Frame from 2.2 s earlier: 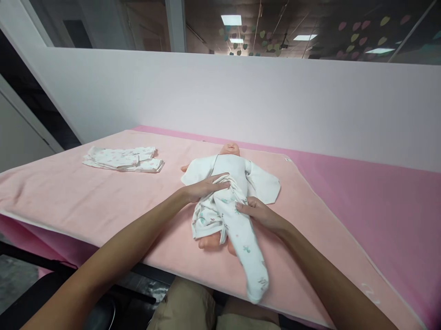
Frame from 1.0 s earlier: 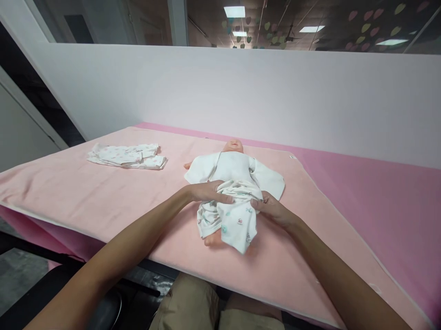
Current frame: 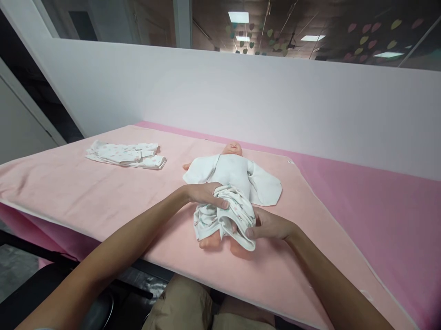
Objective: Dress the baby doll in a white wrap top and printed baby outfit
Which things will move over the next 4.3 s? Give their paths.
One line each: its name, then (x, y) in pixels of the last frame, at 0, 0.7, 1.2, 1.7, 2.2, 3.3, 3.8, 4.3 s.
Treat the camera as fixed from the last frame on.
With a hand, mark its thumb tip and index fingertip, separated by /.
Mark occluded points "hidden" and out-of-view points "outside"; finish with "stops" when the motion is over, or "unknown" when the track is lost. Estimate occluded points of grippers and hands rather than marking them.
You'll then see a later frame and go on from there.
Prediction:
printed baby pants: (227, 214) (230, 213) (229, 226) (243, 246) (236, 235) (227, 216) (229, 208) (230, 201)
baby doll: (231, 171) (231, 171) (231, 171) (233, 174) (235, 174) (231, 166) (231, 166) (232, 161)
left hand: (228, 208)/(231, 207) (215, 227)/(225, 220) (229, 228)/(233, 224) (240, 242)/(239, 229) (240, 245)/(236, 220) (220, 190)/(210, 194) (211, 169)/(213, 181) (221, 158)/(215, 169)
right hand: (246, 232)/(233, 227) (251, 227)/(236, 222) (229, 239)/(236, 230) (253, 257)/(257, 249) (241, 245)/(244, 240) (242, 190)/(252, 202) (256, 184)/(255, 191) (249, 164)/(252, 175)

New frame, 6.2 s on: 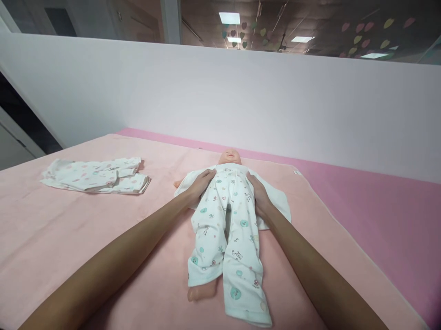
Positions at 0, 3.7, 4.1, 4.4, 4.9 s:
printed baby pants: (229, 229) (225, 221) (225, 221) (224, 214) (226, 220)

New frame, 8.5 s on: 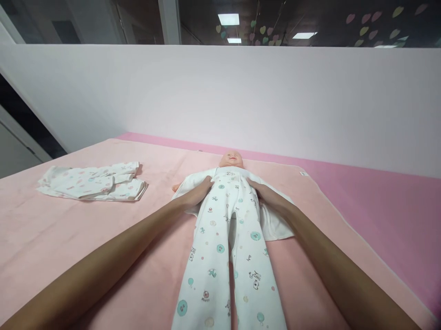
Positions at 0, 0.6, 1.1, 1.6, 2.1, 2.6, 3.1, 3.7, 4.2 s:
printed baby pants: (229, 238) (230, 252) (230, 263) stops
white baby wrap top: (274, 218) (274, 218) (273, 202) (279, 196) (235, 187) (234, 188) (232, 189) (232, 185) (233, 190)

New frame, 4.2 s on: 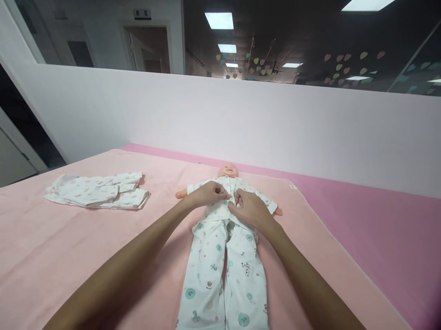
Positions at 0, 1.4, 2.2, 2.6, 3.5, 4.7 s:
left hand: (232, 198)/(226, 201) (233, 197)/(223, 199) (232, 197)/(227, 200) (235, 195)/(227, 197) (232, 184)/(227, 184) (232, 185)/(224, 188)
right hand: (232, 202)/(240, 204) (233, 199)/(235, 197) (232, 198)/(235, 197) (233, 198)/(236, 197) (234, 183)/(241, 190) (234, 180)/(238, 187)

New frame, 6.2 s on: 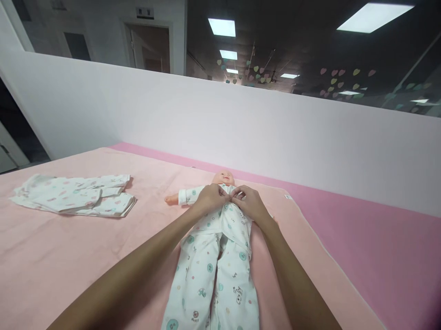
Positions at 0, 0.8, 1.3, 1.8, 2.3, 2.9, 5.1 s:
left hand: (231, 197)/(221, 201) (227, 195)/(216, 196) (228, 194)/(215, 194) (226, 195)/(223, 195) (222, 183)/(224, 183) (225, 181)/(226, 184) (184, 189)/(180, 196)
right hand: (231, 198)/(232, 197) (228, 195)/(230, 200) (230, 193)/(233, 198) (229, 195)/(230, 198) (233, 185)/(233, 185) (228, 184)/(229, 184) (272, 215)/(274, 220)

